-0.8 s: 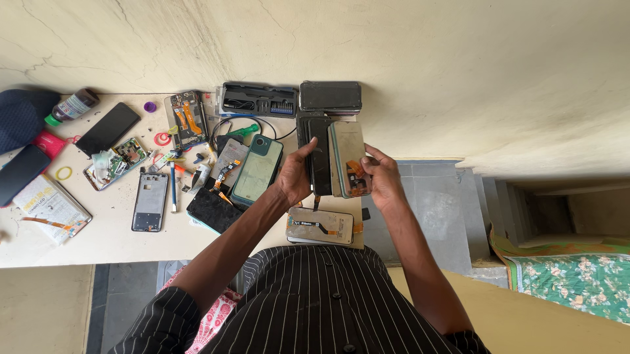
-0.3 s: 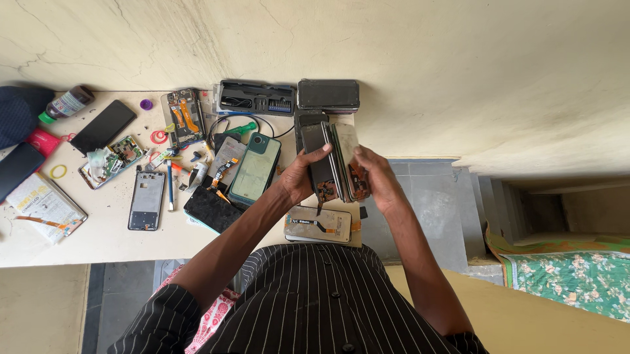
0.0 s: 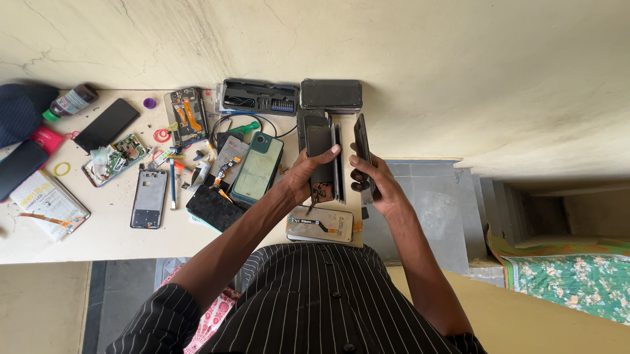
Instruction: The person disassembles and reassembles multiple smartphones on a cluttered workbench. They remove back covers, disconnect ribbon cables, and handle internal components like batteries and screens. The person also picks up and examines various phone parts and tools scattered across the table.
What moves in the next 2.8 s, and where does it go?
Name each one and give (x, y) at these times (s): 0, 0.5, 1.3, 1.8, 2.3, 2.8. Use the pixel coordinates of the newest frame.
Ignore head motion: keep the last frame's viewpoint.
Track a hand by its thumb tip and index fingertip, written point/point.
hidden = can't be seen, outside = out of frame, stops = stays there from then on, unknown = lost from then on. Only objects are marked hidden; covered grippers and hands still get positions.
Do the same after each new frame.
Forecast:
stack of phone screens: (323, 161) (333, 162) (328, 160) (321, 161) (311, 159) (308, 153)
phone display panels with beige back and orange flex cable: (363, 157) (370, 151) (378, 152) (356, 152) (335, 155) (335, 151)
left hand: (335, 151)/(334, 147) (324, 152)/(338, 155) (325, 160)/(327, 151) (331, 157)/(333, 150) (323, 153)/(327, 148) (324, 149)/(328, 139)
right hand: (352, 164)/(351, 154) (361, 162)/(351, 156) (374, 149)/(362, 144) (338, 162)/(356, 148) (336, 207)/(351, 134) (339, 174)/(360, 134)

